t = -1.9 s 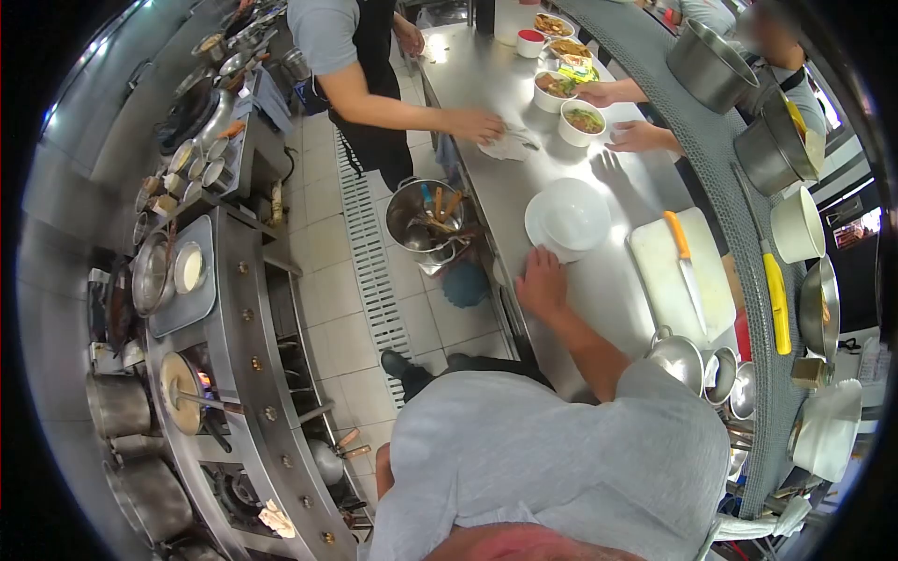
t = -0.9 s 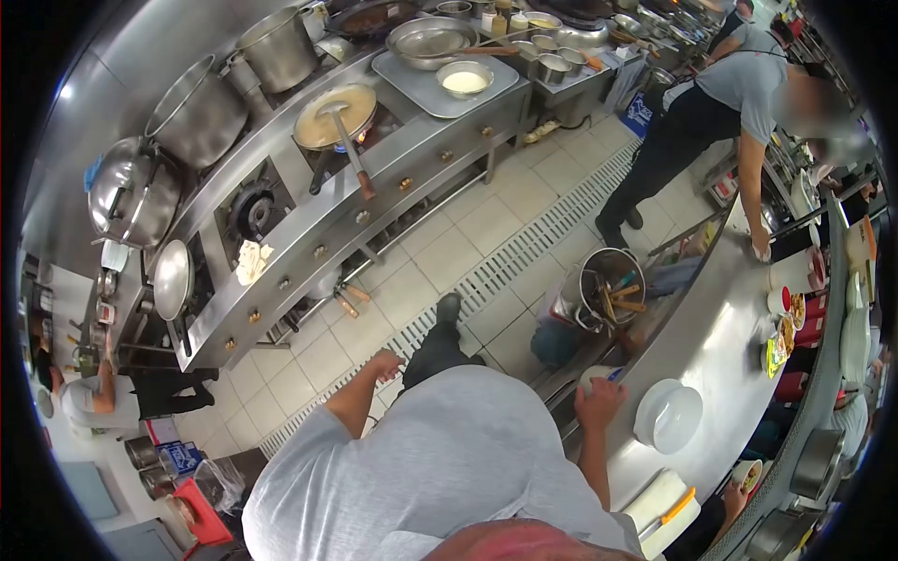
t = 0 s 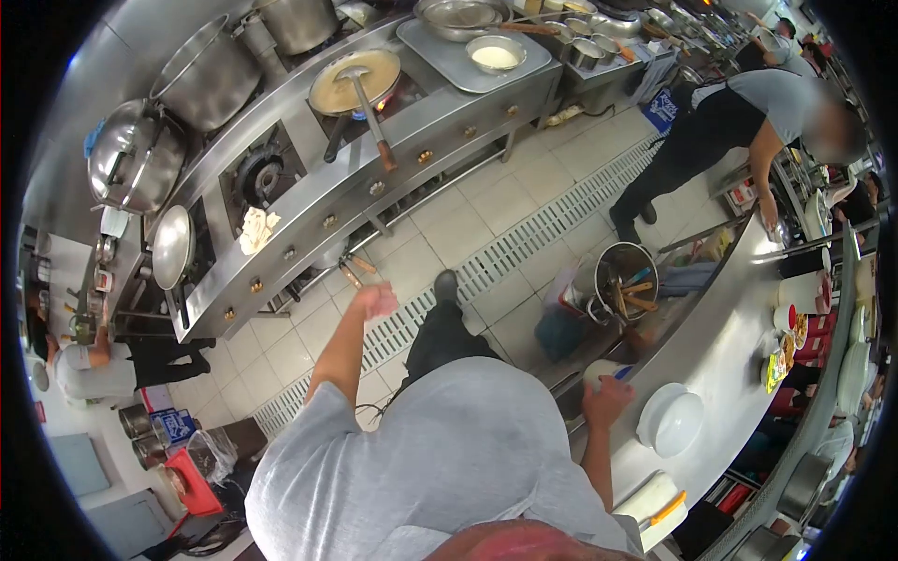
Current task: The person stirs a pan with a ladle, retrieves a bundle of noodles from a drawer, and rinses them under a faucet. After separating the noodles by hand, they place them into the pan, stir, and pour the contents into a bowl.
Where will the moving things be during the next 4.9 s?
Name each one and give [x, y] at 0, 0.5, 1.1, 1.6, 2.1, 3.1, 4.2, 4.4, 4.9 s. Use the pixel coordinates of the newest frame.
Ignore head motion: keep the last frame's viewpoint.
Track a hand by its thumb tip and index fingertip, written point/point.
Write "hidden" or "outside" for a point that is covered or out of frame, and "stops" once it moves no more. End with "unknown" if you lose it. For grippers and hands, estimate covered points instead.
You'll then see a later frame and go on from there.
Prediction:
metal pan with black handle: [355, 84] [355, 84] [355, 84] [355, 84] [353, 86] [511, 169] [697, 342] [709, 352] [718, 367]
long metal ladle with wooden grip: [370, 115] [370, 115] [370, 115] [365, 104] [381, 77] [549, 215] [707, 440] [724, 448] [719, 455]
left hand: [388, 282]/[393, 290] [363, 188]/[380, 193] [372, 190]/[386, 192] [332, 125]/[341, 127] [317, 135]/[311, 141] [382, 224]/[383, 226] [621, 338]/[615, 332] [641, 344]/[636, 340] [655, 369]/[650, 360]
right hand: [590, 387]/[602, 378] [540, 355]/[551, 346] [478, 279]/[489, 268] [372, 148]/[384, 133] [376, 136]/[389, 132] [511, 332]/[537, 317] [628, 497]/[662, 490] [647, 498]/[681, 492] [653, 506]/[679, 499]

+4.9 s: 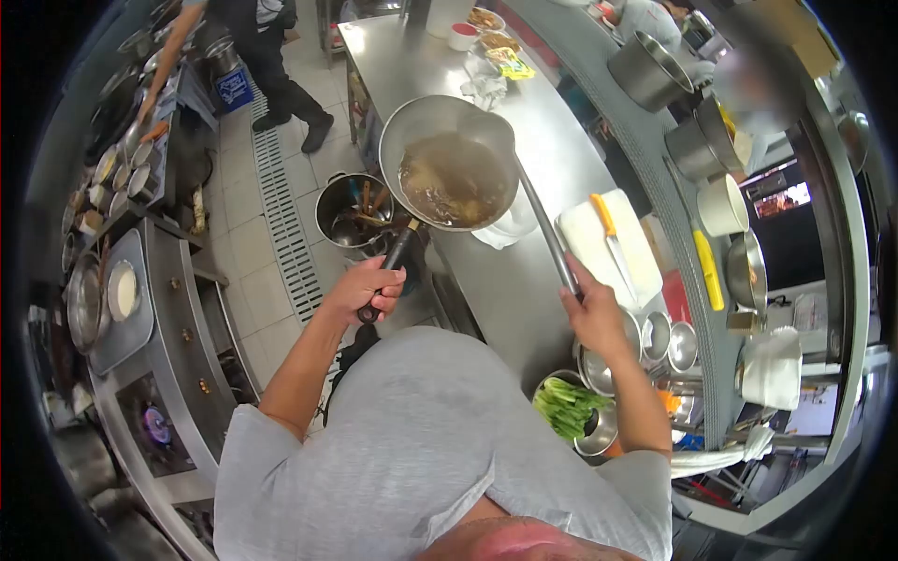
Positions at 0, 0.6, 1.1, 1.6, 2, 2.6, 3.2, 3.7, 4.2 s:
metal pan with black handle: [449, 163] [448, 159] [447, 155] [445, 155] [446, 153] [437, 149] [434, 151] [444, 153] [455, 149]
long metal ladle with wooden grip: [536, 208] [510, 250] [511, 242] [533, 236] [552, 228] [578, 240] [577, 259] [560, 270] [562, 261]
left hand: [404, 272]/[395, 273] [416, 261]/[404, 263] [413, 256]/[401, 258] [413, 256]/[402, 257] [415, 256]/[404, 256] [414, 250]/[407, 252] [416, 250]/[406, 253] [424, 252]/[417, 254] [437, 249]/[428, 251]
right hand: [566, 293]/[573, 256] [554, 297]/[541, 275] [573, 280]/[552, 265] [595, 271]/[573, 256] [618, 270]/[594, 258] [637, 286]/[617, 269] [627, 298]/[611, 287] [596, 302]/[586, 289] [590, 322]/[595, 298]

